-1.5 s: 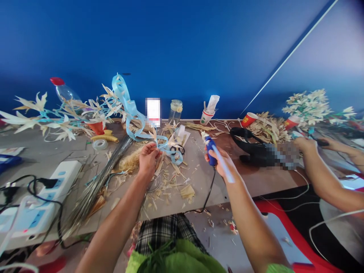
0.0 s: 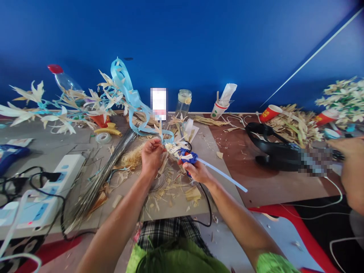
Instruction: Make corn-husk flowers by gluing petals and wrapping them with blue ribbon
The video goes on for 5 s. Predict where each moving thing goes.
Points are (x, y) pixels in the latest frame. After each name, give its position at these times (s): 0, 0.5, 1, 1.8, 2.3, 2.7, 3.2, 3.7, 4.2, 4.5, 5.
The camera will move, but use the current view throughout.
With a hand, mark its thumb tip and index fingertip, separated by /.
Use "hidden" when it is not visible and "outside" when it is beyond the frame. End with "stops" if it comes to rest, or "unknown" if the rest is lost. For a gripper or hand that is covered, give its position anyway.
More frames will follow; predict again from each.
blue hot glue gun: (188, 158) (188, 158) (189, 157) (187, 158) (186, 157) (188, 157) (185, 158) (203, 147) (201, 153) stops
right hand: (182, 164)/(179, 165) (182, 164)/(180, 165) (183, 163)/(181, 165) (183, 164)/(179, 165) (183, 163)/(180, 165) (185, 162)/(181, 164) (182, 163)/(180, 165) (197, 152)/(198, 149) (205, 149)/(204, 142) (172, 165)/(174, 149) (179, 150)/(177, 149)

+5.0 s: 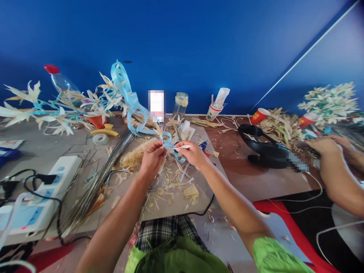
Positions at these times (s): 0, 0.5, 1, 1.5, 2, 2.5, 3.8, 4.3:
corn-husk flower on wire stem: (160, 134) (164, 135) (169, 135) (171, 135) (170, 136) (168, 136) (163, 137) (169, 139)
long light blue ribbon: (169, 143) (172, 145) (176, 148) (177, 149) (176, 151) (176, 151) (169, 142) (172, 148)
left hand: (167, 147)/(165, 144) (170, 149)/(167, 145) (172, 150)/(171, 146) (175, 152)/(173, 147) (174, 153)/(172, 149) (173, 151)/(171, 149) stops
right hand: (178, 150)/(176, 149) (183, 147)/(177, 147) (188, 145)/(180, 145) (188, 145)/(182, 146) (186, 147)/(182, 149) (180, 144)/(180, 142) (173, 156)/(177, 156) (175, 145)/(181, 150)

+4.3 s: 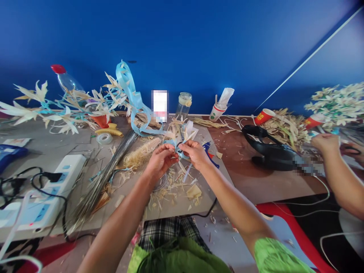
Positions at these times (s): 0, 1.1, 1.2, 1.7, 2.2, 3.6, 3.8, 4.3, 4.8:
long light blue ribbon: (176, 148) (175, 149) (175, 149) (170, 142) (169, 142) (176, 155) (178, 154) (181, 156) (181, 156)
right hand: (179, 145)/(185, 150) (179, 151)/(183, 157) (179, 152)/(183, 157) (179, 152)/(178, 158) (177, 154)/(176, 159) (176, 146)/(175, 151) (177, 145)/(177, 147) (179, 145)/(181, 146) (180, 146)/(180, 147)

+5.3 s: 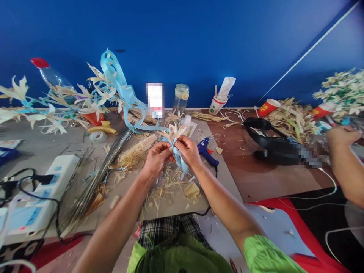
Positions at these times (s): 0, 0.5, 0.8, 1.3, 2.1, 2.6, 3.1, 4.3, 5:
blue hot glue gun: (206, 150) (206, 150) (206, 150) (206, 150) (206, 150) (206, 150) (206, 150) (219, 147) (195, 153)
left hand: (174, 150)/(171, 148) (173, 149)/(170, 148) (174, 149)/(171, 149) (175, 149)/(172, 144) (174, 150)/(170, 146) (175, 150)/(171, 147) (171, 150)/(167, 146) stops
right hand: (175, 143)/(175, 144) (174, 143)/(176, 145) (173, 144)/(175, 144) (173, 143)/(176, 146) (173, 145)/(177, 141) (174, 140)/(177, 144) (180, 139)/(182, 137) (217, 146)/(212, 145) (187, 159)/(184, 158)

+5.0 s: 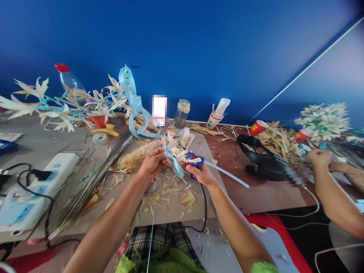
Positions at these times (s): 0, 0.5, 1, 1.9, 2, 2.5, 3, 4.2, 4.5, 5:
blue hot glue gun: (194, 161) (192, 161) (191, 163) (193, 161) (195, 161) (202, 154) hidden (204, 157) stops
corn-husk flower on wire stem: (168, 142) (169, 143) (168, 143) (168, 142) (168, 142) (168, 143) (172, 144) (174, 145) (176, 145) (171, 143)
right hand: (186, 166)/(183, 166) (185, 166)/(184, 169) (183, 167)/(184, 172) (185, 166)/(187, 171) (187, 166)/(188, 170) (199, 160)/(203, 159) (181, 153)/(179, 150) (179, 149)/(179, 149) (180, 149)/(178, 149) (184, 145)/(181, 145)

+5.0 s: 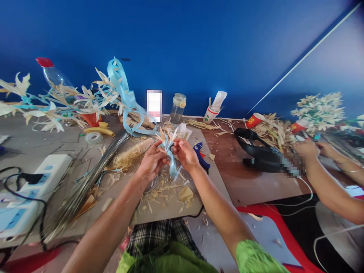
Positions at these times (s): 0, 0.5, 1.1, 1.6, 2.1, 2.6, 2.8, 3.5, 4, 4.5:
right hand: (181, 141)/(177, 141) (179, 141)/(175, 145) (182, 140)/(181, 143) (181, 143)/(184, 142) (175, 145)/(176, 145) (174, 147)/(172, 148) (173, 145)/(172, 153) (172, 147)/(172, 149) (175, 144)/(173, 145) (171, 147)/(172, 151)

